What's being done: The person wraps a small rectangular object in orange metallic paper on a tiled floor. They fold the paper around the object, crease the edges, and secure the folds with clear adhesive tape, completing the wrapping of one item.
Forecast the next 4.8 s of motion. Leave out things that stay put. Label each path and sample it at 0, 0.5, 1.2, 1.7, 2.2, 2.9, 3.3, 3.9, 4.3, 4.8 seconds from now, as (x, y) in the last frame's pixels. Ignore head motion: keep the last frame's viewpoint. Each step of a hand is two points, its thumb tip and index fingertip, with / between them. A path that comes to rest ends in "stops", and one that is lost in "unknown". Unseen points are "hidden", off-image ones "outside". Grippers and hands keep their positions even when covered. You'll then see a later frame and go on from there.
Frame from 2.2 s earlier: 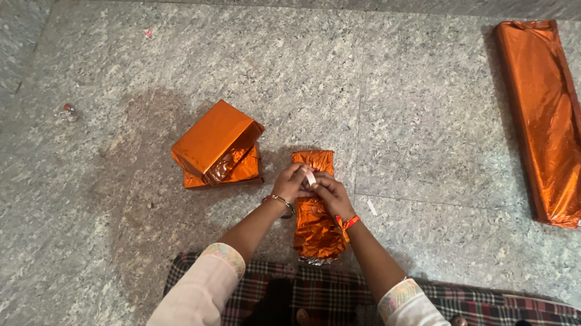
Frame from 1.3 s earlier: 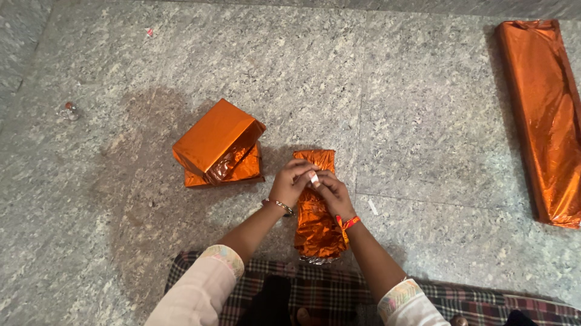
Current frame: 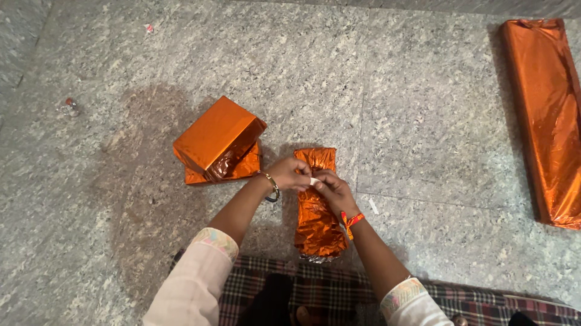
left hand: (314, 182)/(308, 182) (310, 180)/(308, 182) (309, 180)/(306, 182) (307, 178)/(307, 179) (311, 181)/(311, 178) (309, 179)/(308, 179) (302, 174)/(308, 170) (309, 175)/(309, 173) (308, 180)/(308, 174) (307, 172)/(306, 170)

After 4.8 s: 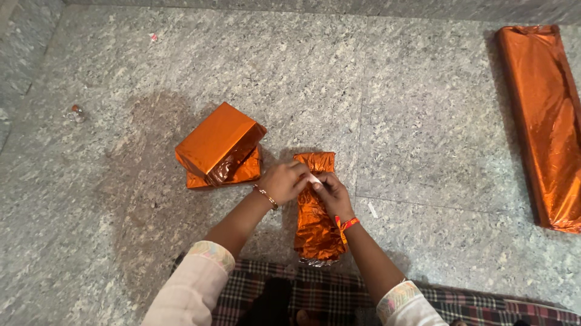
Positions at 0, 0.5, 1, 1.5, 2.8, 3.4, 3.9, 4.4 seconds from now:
small clear tape roll: (314, 179) (315, 181) (313, 180) (315, 179) (312, 179) (321, 178) (326, 179) (344, 175)
left hand: (305, 177)/(305, 174) (303, 184)/(303, 180) (292, 159)/(289, 158) (308, 180)/(308, 177) (309, 177)/(306, 172) (297, 157)/(305, 170) (300, 179)/(314, 160) (301, 194)/(319, 174)
right hand: (314, 185)/(313, 184) (314, 186)/(313, 184) (315, 186)/(313, 184) (315, 185)/(313, 183) (314, 185)/(312, 183) (330, 178)/(321, 178) (340, 173)/(326, 172) (346, 182)/(345, 177)

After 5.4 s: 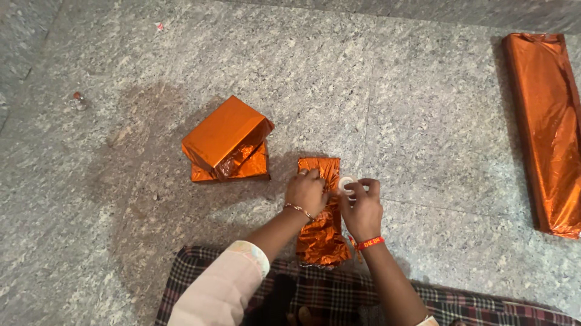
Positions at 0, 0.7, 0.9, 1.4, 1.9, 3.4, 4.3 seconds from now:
small clear tape roll: (348, 186) (337, 189) (334, 190) (332, 191) (331, 195) (317, 208) (316, 210)
left hand: (328, 193)/(321, 189) (312, 203)/(315, 191) (314, 205)/(315, 193) (312, 205)/(318, 188) (308, 206)/(321, 188) (308, 210)/(322, 185) (305, 203)/(319, 185)
right hand: (342, 193)/(349, 188) (338, 190)/(343, 182) (334, 195)/(340, 184) (330, 198)/(333, 181) (330, 197)/(330, 178) (313, 209)/(327, 180) (312, 207)/(328, 182)

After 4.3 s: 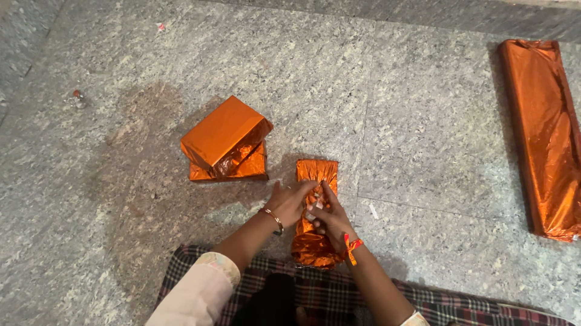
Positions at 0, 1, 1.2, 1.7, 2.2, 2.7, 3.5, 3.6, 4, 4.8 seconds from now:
small clear tape roll: (313, 211) (314, 208) (314, 207) (316, 211) (312, 212) (311, 212) (308, 211) (306, 212) (304, 214) (302, 217)
left hand: (302, 204)/(316, 186) (320, 202)/(309, 197) (306, 187)/(304, 182) (318, 182)/(314, 192) (313, 188)/(314, 189) (313, 189)/(309, 185) (312, 190)/(311, 190) (310, 190)/(308, 192) (305, 191)/(307, 191) (306, 196)/(305, 199)
right hand: (309, 208)/(325, 183) (310, 217)/(323, 183) (309, 216)/(324, 183) (313, 215)/(322, 183) (311, 219)/(321, 185) (309, 222)/(321, 185) (304, 221)/(319, 187) (302, 222)/(316, 188) stops

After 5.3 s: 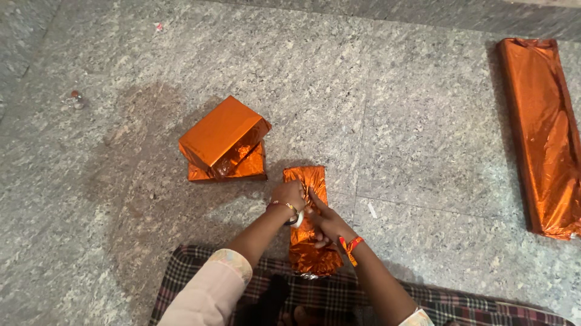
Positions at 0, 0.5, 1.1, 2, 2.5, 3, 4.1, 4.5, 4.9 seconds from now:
narrow orange foil package: (309, 222) (307, 222) (308, 221) (307, 219) (306, 219) (304, 219) (309, 189) stops
small clear tape roll: (299, 219) (299, 216) (299, 211) hidden hidden (287, 237) hidden hidden hidden
left hand: (302, 200)/(299, 196) (305, 216)/(306, 204) (305, 218)/(309, 200) (288, 238)/(296, 212) (289, 247)/(296, 211) (281, 243)/(290, 215) (283, 211)/(295, 186) stops
right hand: (307, 213)/(312, 192) (311, 220)/(312, 190) (307, 225)/(312, 198) (305, 227)/(310, 197) (306, 224)/(310, 196) (306, 224)/(311, 197) (374, 217)/(372, 199) stops

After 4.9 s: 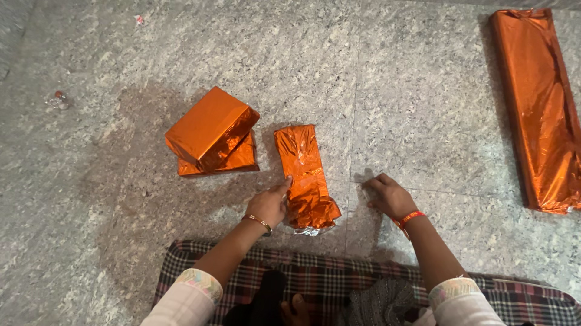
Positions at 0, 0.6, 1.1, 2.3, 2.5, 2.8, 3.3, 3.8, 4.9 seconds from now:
narrow orange foil package: (303, 178) (305, 178) (309, 178) (308, 176) (308, 175) (308, 178) (308, 178) (307, 179) (317, 156)
left hand: (279, 204)/(289, 177) (281, 204)/(291, 176) (286, 204)/(293, 177) (289, 199)/(284, 195) (287, 199)/(282, 194) (279, 203)/(277, 190) (274, 198)/(272, 186) (294, 212)/(291, 191) (303, 189)/(292, 151)
right hand: (371, 205)/(367, 186) (371, 205)/(367, 188) (371, 204)/(371, 187) (294, 190)/(294, 187) (295, 192)/(296, 190) (337, 171)/(338, 168) (355, 180)/(358, 175) (331, 185)/(331, 178) (378, 153)/(343, 159)

